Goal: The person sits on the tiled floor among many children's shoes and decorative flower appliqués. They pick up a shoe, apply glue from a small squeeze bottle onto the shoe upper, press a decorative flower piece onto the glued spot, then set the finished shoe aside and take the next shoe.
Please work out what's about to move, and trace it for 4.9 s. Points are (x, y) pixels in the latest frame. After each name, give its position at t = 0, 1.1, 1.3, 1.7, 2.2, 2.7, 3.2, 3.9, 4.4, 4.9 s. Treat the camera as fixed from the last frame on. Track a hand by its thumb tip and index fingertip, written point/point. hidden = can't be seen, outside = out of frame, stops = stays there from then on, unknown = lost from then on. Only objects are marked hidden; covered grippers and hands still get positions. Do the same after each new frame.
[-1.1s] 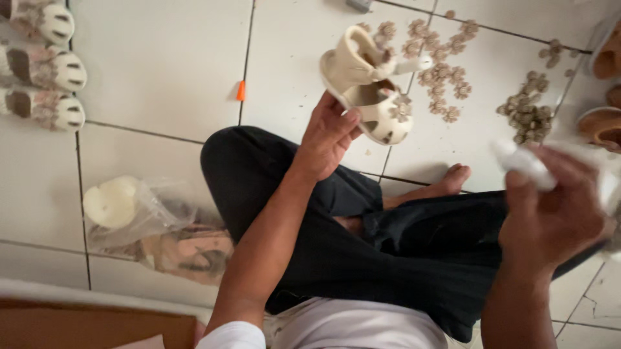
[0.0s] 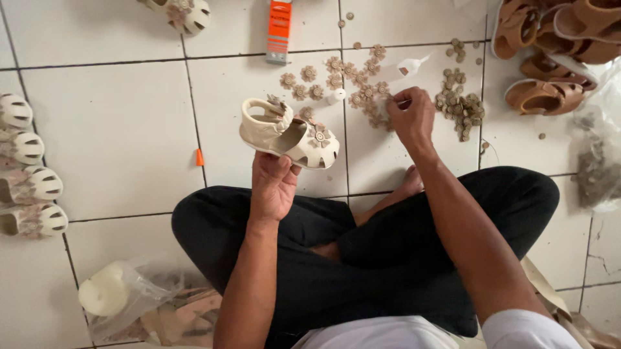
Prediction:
cream child's sandal: (289, 136) (301, 131) (304, 130) (306, 133) (305, 134) (306, 135) (314, 135) (341, 150) (347, 157) (348, 158)
beige flower appliqué: (402, 104) (346, 153) (333, 153) (337, 151) (336, 151) (338, 151) (340, 159) hidden hidden hidden
left hand: (285, 159)/(281, 125) (300, 154)/(290, 122) (305, 155)/(290, 122) (309, 158)/(292, 123) (309, 160)/(292, 123) (312, 162)/(295, 125) (310, 159)/(308, 130) (315, 148)/(335, 132) (329, 153)/(343, 137) (326, 152)/(344, 145)
right hand: (390, 100)/(399, 97) (346, 160)/(344, 155) (334, 161)/(343, 157) (338, 158)/(345, 155) (339, 158)/(350, 156) (341, 155)/(351, 155) (351, 164)/(363, 163) (332, 186)/(341, 179) (336, 188)/(341, 182) (336, 186)/(342, 188)

